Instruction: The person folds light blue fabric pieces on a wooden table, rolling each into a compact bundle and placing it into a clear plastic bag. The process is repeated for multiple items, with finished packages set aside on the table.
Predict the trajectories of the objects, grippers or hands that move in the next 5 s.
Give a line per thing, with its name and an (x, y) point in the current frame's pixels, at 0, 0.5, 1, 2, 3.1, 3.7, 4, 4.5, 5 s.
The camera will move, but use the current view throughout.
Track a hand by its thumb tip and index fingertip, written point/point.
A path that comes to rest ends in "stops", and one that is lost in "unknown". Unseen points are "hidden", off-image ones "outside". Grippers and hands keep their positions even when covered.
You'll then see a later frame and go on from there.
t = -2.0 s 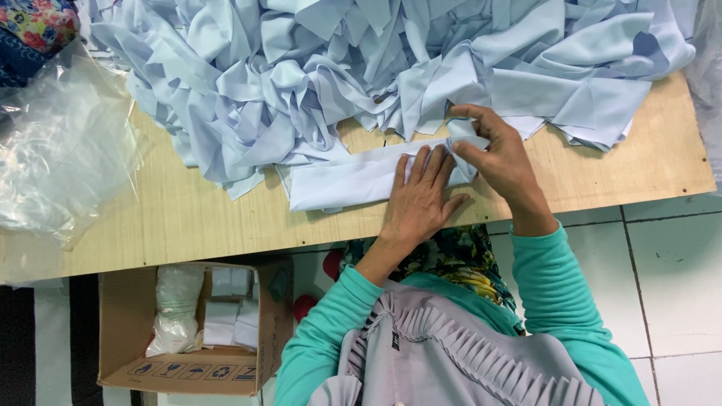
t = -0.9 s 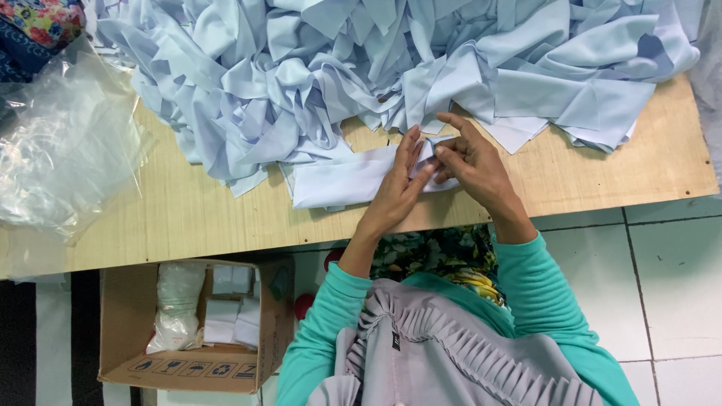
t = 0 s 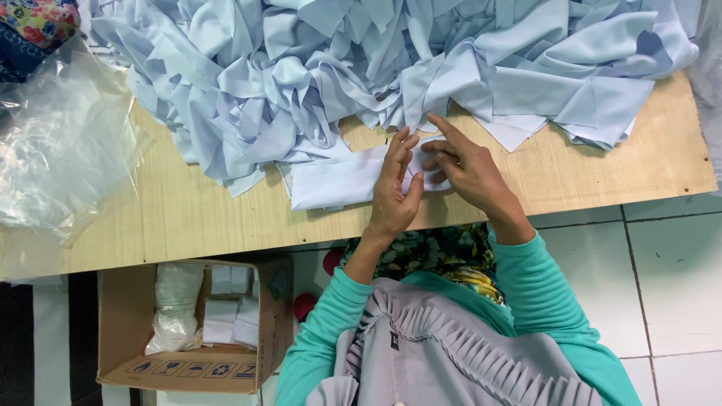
light blue folded fabric piece: (370, 176) (375, 175) (375, 175) (367, 175) (356, 179) (362, 180) (359, 179) (370, 184) (373, 201)
left hand: (421, 172)/(415, 136) (426, 188)/(430, 169) (439, 195)/(429, 169) (423, 188)/(422, 143) (402, 164)/(407, 127) (408, 199)/(411, 186) (406, 199)/(409, 186) (421, 233)/(415, 215) (396, 250)/(407, 249)
right hand: (441, 158)/(429, 115) (452, 154)/(443, 114) (449, 162)/(448, 137) (429, 164)/(429, 133) (416, 183)/(413, 134) (441, 165)/(421, 148) (426, 181)/(414, 179) (430, 215)/(422, 211) (427, 227)/(418, 220)

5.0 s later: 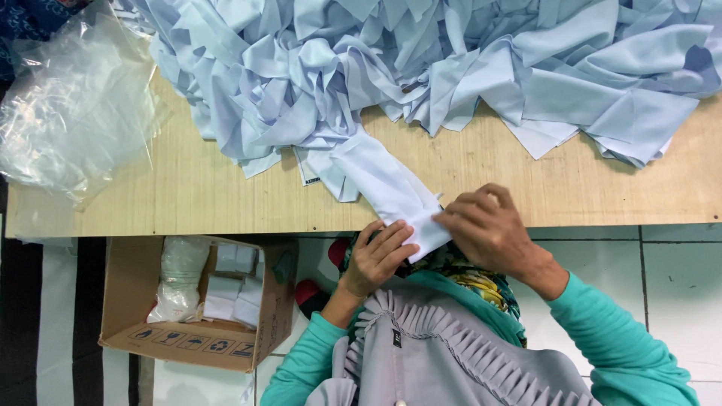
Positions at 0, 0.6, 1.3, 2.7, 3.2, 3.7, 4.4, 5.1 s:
light blue folded fabric piece: (391, 194) (393, 212) (401, 192) (405, 198) (405, 197) (403, 189) stops
left hand: (410, 246)/(422, 246) (398, 265)/(411, 263) (392, 244)/(402, 240) (401, 252)/(398, 245) (392, 255)/(392, 245) (384, 220)/(385, 214) (389, 204)/(387, 197) (404, 222)/(398, 200)
right hand: (444, 226)/(436, 218) (364, 161)/(352, 140) (383, 133)/(380, 124) (379, 154)/(383, 153) (389, 150)/(393, 144) stops

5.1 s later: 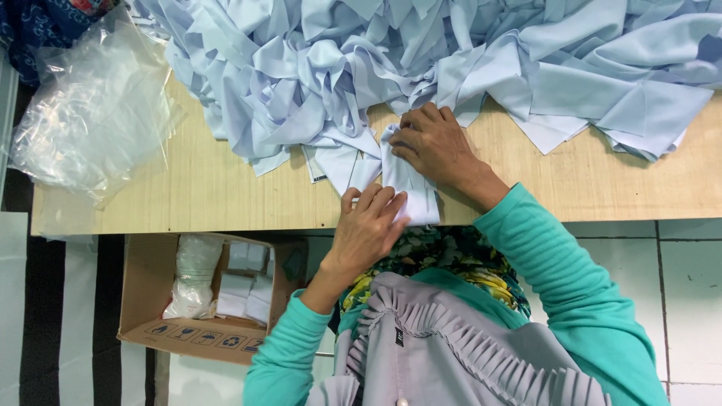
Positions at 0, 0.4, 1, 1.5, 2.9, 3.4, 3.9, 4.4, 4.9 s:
light blue folded fabric piece: (408, 180) (409, 179) (407, 174) (407, 173) (406, 169) (405, 167) (406, 166) (406, 165) (405, 173)
left hand: (410, 217)/(404, 195) (402, 221)/(403, 198) (398, 221)/(409, 201) (400, 219)/(396, 199) (395, 183)/(394, 160) (381, 155)/(381, 141) (396, 135)/(394, 130) (399, 139)/(397, 133) (397, 167)/(398, 151)
right hand: (395, 148)/(398, 139) (397, 146)/(398, 139) (413, 166)/(405, 165) (417, 211)/(415, 199) (420, 183)/(420, 164) (414, 189)/(406, 190) (402, 201)/(402, 188) (402, 200)/(394, 180) (413, 198)/(397, 187)

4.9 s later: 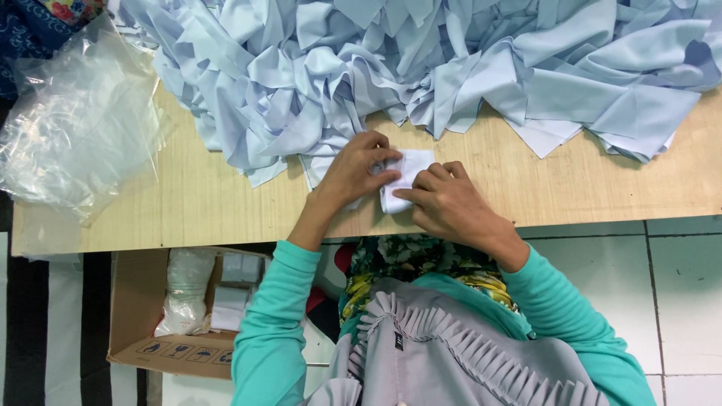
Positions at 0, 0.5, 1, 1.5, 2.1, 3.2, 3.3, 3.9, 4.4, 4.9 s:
light blue folded fabric piece: (406, 179) (406, 189) (407, 184) (409, 177) (418, 179) (416, 144) (418, 131) (418, 120) (417, 131) (416, 127)
left hand: (398, 173)/(398, 157) (402, 178)/(405, 171) (400, 175)/(406, 157) (402, 166)/(400, 149) (414, 196)/(411, 168) (412, 157)/(384, 118) (422, 131)/(402, 92) (425, 110)/(433, 69) (423, 103)/(431, 69) (419, 98)/(422, 64)
right hand: (416, 204)/(400, 194) (417, 189)/(402, 184) (414, 172)/(402, 159) (413, 161)/(412, 156) (417, 152)/(419, 147) (419, 141)/(413, 124) (419, 126)/(416, 108) (427, 104)/(422, 81) (417, 120)/(409, 99) (416, 118)/(418, 77)

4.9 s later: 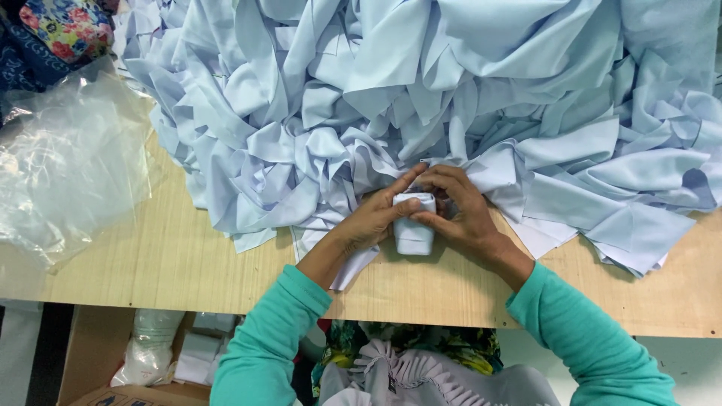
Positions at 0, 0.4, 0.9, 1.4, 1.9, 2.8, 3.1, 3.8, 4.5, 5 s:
light blue folded fabric piece: (414, 224) (420, 222) (422, 227) (420, 231) (419, 244) (322, 266) (187, 232) (175, 234) (335, 300) (471, 283)
clear plastic bag: hidden hidden hidden hidden hidden hidden hidden (103, 212) (258, 274) (385, 268)
left hand: (420, 198)/(425, 160) (415, 194)/(418, 182) (416, 190)/(415, 196) (431, 226)/(435, 171) (424, 237)/(426, 165) (328, 269)/(324, 221) (150, 216)/(163, 205) (151, 215)/(154, 212) (293, 281)/(288, 278) (409, 297)/(408, 298)
right hand: (415, 216)/(420, 178) (422, 206)/(425, 194) (424, 205)/(426, 197) (429, 209)/(428, 204) (418, 228)/(415, 207) (320, 246)/(319, 229) (175, 220)/(186, 204) (159, 226)/(159, 210) (328, 288)/(323, 269) (481, 263)/(465, 252)

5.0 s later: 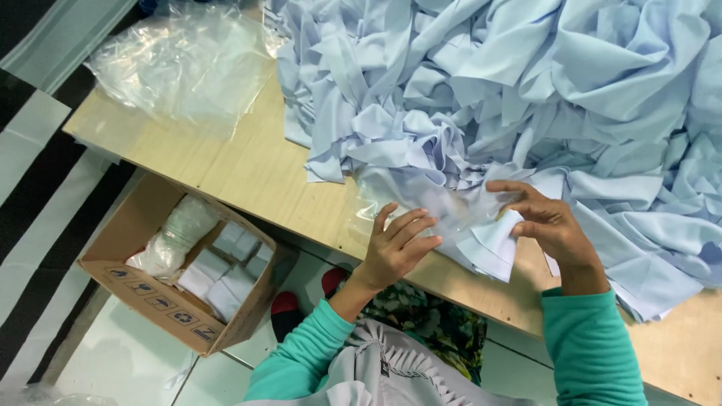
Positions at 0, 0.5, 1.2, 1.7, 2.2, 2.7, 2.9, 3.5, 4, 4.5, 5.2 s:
light blue folded fabric piece: (495, 245) (492, 227) (474, 226) (467, 232) (450, 249) (444, 278) (451, 239) (450, 223) (443, 224) (439, 224) (425, 239)
clear plastic bag: (429, 212) (426, 215) (409, 232) (396, 243) (347, 238) stops
left hand: (440, 241)/(440, 240) (377, 213)/(356, 190) (348, 212)/(346, 213) (344, 222)/(345, 217) (356, 210)/(350, 198) (412, 230)/(407, 228) (403, 227)/(403, 228) (401, 228)/(401, 230) (407, 233)/(401, 231) (400, 227)/(404, 231) (399, 224)/(401, 222)
right hand: (510, 229)/(499, 220) (505, 210)/(497, 203) (485, 211)/(480, 206) (475, 220)/(471, 213) (453, 238)/(449, 230) (441, 262)/(431, 256) (455, 227)/(451, 220) (458, 211)/(458, 204) (452, 216)/(456, 205) (451, 231)/(463, 218) (436, 232)/(441, 218)

